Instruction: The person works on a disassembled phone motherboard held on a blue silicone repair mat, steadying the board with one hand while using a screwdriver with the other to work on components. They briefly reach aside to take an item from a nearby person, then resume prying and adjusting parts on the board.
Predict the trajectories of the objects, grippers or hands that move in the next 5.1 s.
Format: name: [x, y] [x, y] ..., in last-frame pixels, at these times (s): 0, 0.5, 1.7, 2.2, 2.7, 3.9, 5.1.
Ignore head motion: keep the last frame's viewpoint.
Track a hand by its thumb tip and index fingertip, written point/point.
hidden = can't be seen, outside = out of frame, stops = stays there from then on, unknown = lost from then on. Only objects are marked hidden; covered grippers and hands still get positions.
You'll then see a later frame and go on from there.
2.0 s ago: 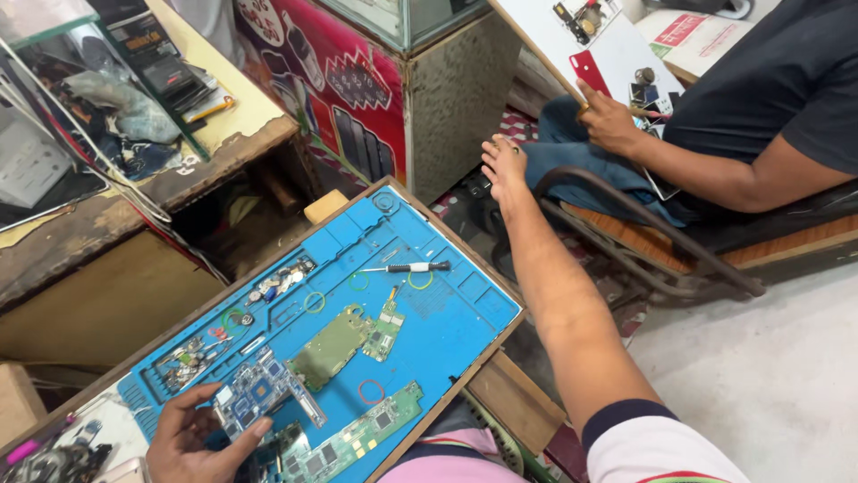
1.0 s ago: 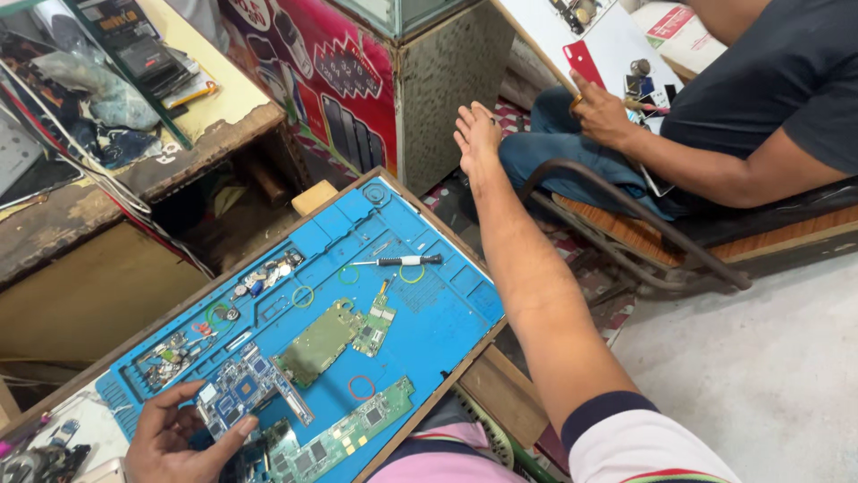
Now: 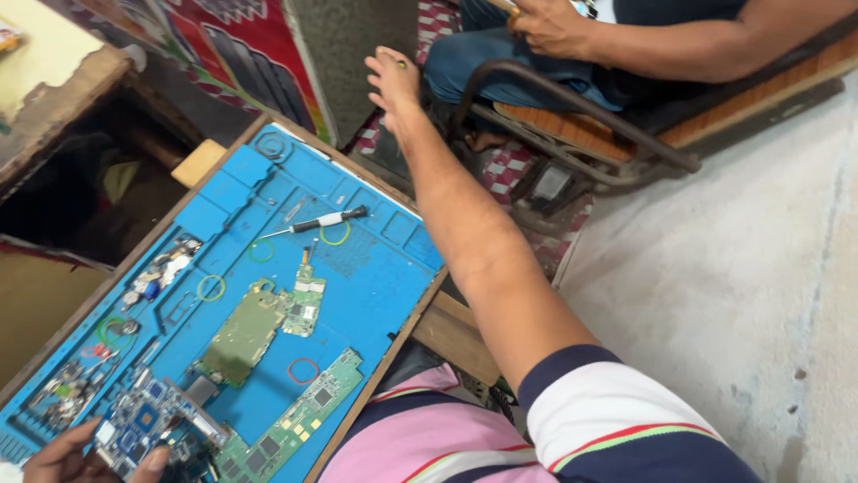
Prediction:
blue phone motherboard: [147, 419] [157, 425] [154, 424] [149, 428] [147, 430] [107, 436] [136, 435]
yellow and black screwdriver: [399, 63] [351, 80] [318, 134] [320, 138] [319, 138] hidden [155, 358]
left hand: [157, 434]/[98, 422] [165, 457]/[100, 438] [167, 460]/[94, 438] [165, 463]/[93, 441] [160, 466]/[86, 444] [124, 465]/[54, 461] [165, 471]/[58, 456]
right hand: [374, 38]/[371, 32] [324, 73]/[320, 71] [299, 158]/[289, 145] [301, 162]/[293, 145] [297, 164]/[291, 150] [505, 129]/[499, 124] [120, 381]/[116, 384]

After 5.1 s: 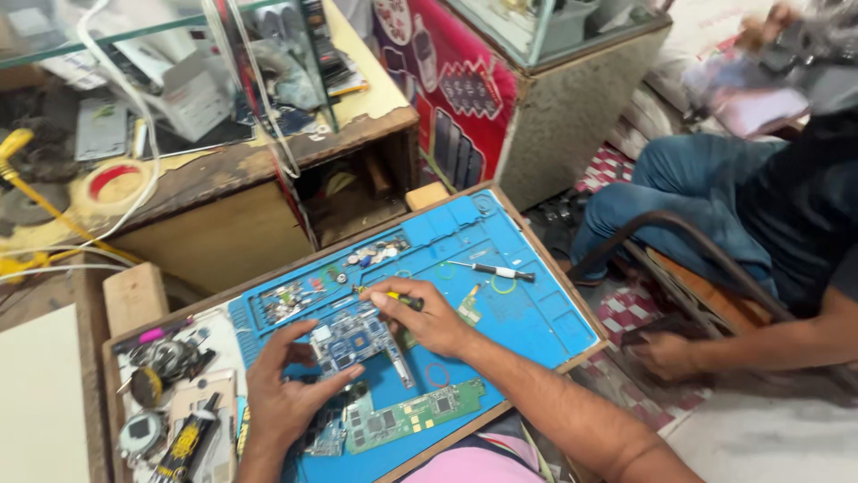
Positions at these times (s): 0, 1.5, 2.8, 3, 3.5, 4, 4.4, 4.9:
blue phone motherboard: [357, 339] [342, 348] [343, 356] [336, 347] [342, 351] [336, 355] stops
yellow and black screwdriver: [394, 297] [395, 328] [409, 307] [570, 270] [605, 288] [630, 300] [627, 265] [526, 305]
left hand: [354, 375]/[312, 326] [346, 380]/[297, 334] [345, 384]/[298, 340] [338, 379]/[294, 338] [343, 381]/[299, 343] [337, 385]/[290, 342] [335, 384]/[289, 342] [330, 382]/[278, 340]
right hand: [377, 298]/[362, 301] [373, 330]/[367, 342] [398, 306]/[384, 316] [549, 262]/[534, 265] [609, 426]/[605, 433] [628, 286]/[616, 283] [620, 253]/[606, 246] [511, 301]/[496, 296]

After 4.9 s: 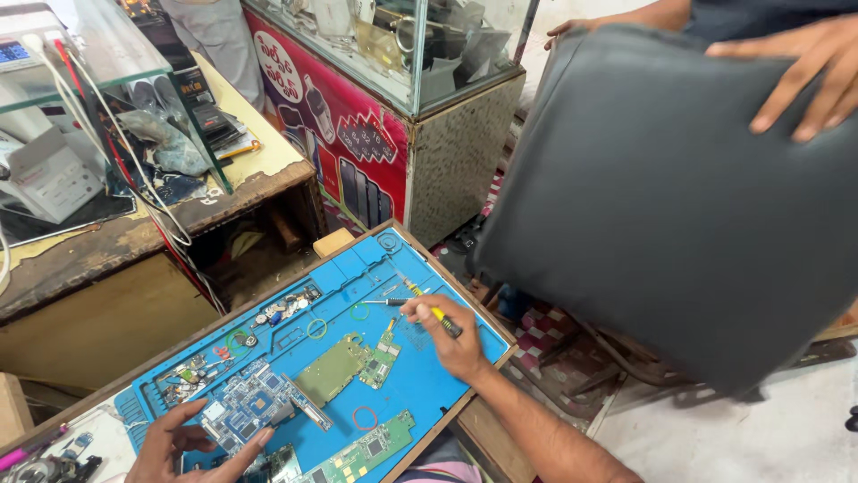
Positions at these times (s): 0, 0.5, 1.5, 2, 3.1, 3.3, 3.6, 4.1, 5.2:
blue phone motherboard: [257, 404] [259, 407] [260, 406] [259, 405] [246, 414] [249, 407] [249, 405] [263, 385] [240, 398]
yellow and black screwdriver: [434, 310] [415, 328] [410, 333] [410, 332] [614, 273] [622, 309] [559, 324] [584, 322] [575, 237]
left hand: [255, 436]/[190, 404] [257, 432]/[197, 403] [260, 435]/[203, 404] [261, 443]/[202, 408] [252, 443]/[192, 417] [255, 434]/[198, 408] [256, 429]/[202, 401] [267, 407]/[217, 387] [248, 424]/[189, 402]
right hand: [420, 309]/[407, 308] [400, 328]/[389, 326] [395, 333]/[386, 329] [395, 333]/[386, 332] [606, 267]/[602, 269] [613, 297]/[614, 298] [552, 319]/[557, 316] [563, 314]/[566, 315] [562, 233]/[560, 234]

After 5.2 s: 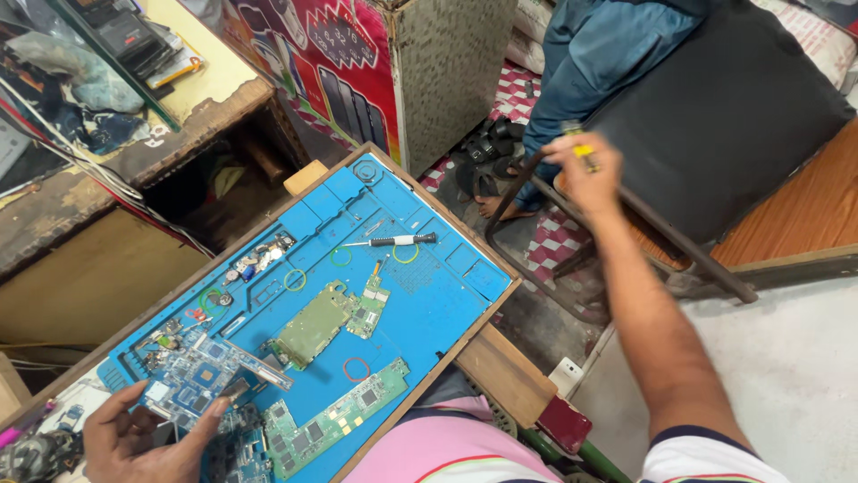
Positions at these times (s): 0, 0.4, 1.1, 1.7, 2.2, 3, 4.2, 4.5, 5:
blue phone motherboard: [204, 376] [226, 359] [223, 381] [230, 376] [233, 382] [235, 386] [224, 392] [229, 387] [215, 393]
yellow and black screwdriver: [583, 152] [751, 183] [224, 301] [265, 328] [261, 337] [263, 337] [255, 345] [279, 295] [680, 153]
left hand: [217, 400]/[144, 389] [238, 384]/[173, 376] [231, 414]/[153, 386] [244, 408]/[170, 379] [249, 407]/[174, 381] [253, 415]/[176, 389] [242, 419]/[164, 396] [244, 411]/[163, 388] [231, 422]/[145, 404]
right hand: [567, 148]/[564, 149] [739, 154]/[725, 157] [196, 322]/[187, 317] [232, 339]/[238, 356] [229, 344]/[239, 363] [229, 350]/[246, 363] [227, 368]/[234, 371] [251, 298]/[247, 305] [676, 126]/[671, 127]

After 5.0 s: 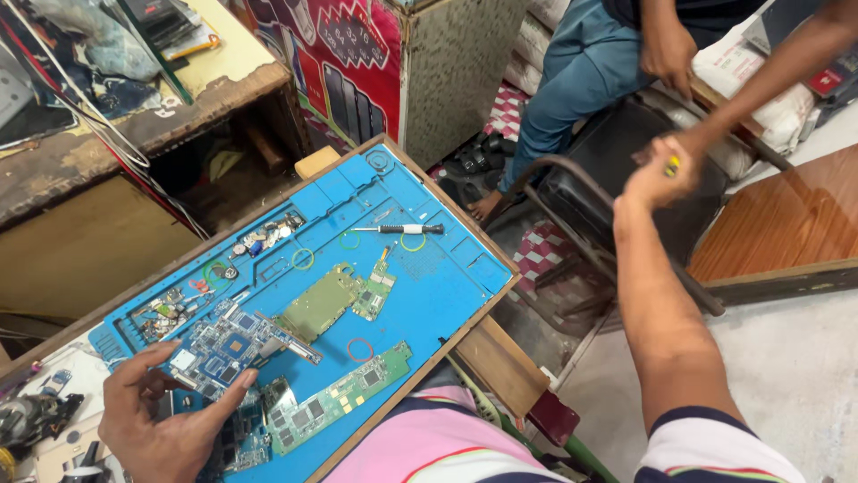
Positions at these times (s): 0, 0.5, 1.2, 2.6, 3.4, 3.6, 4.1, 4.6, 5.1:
blue phone motherboard: [232, 346] [248, 336] [250, 337] [250, 342] [254, 338] [253, 335] [256, 334] [243, 322] [243, 321]
yellow and black screwdriver: [672, 165] [442, 172] [286, 278] [286, 271] [283, 279] [284, 280] [286, 283] [294, 274] [297, 275]
left hand: [245, 376]/[165, 349] [254, 366]/[188, 335] [258, 371]/[189, 336] [258, 373]/[190, 337] [261, 371]/[192, 333] [264, 369]/[192, 331] [267, 369]/[196, 330] [254, 357]/[184, 321] [256, 358]/[185, 321]
right hand: [670, 140]/[665, 140] [418, 163]/[399, 179] [262, 282]/[250, 294] [262, 270]/[249, 287] [255, 284]/[245, 296] [254, 286]/[245, 296] [257, 291]/[249, 301] [267, 279]/[264, 290] [263, 277]/[270, 300]

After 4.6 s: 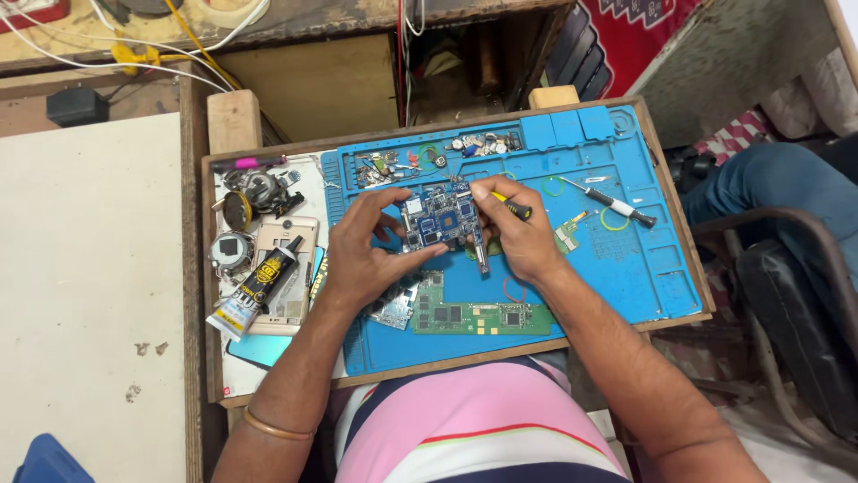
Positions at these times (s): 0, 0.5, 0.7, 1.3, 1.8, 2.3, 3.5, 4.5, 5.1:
left hand: [440, 253]/[407, 193] [442, 255]/[410, 194] [443, 255]/[414, 198] [439, 252]/[412, 205] [438, 256]/[399, 197] [437, 256]/[403, 194] [429, 253]/[393, 185] [396, 213]/[403, 184] [392, 212]/[396, 193]
right hand: [479, 193]/[468, 201] [479, 190]/[470, 212] [478, 188]/[469, 208] [471, 199]/[462, 201] [488, 192]/[483, 181] [465, 212]/[460, 192] [473, 204]/[468, 221] stops

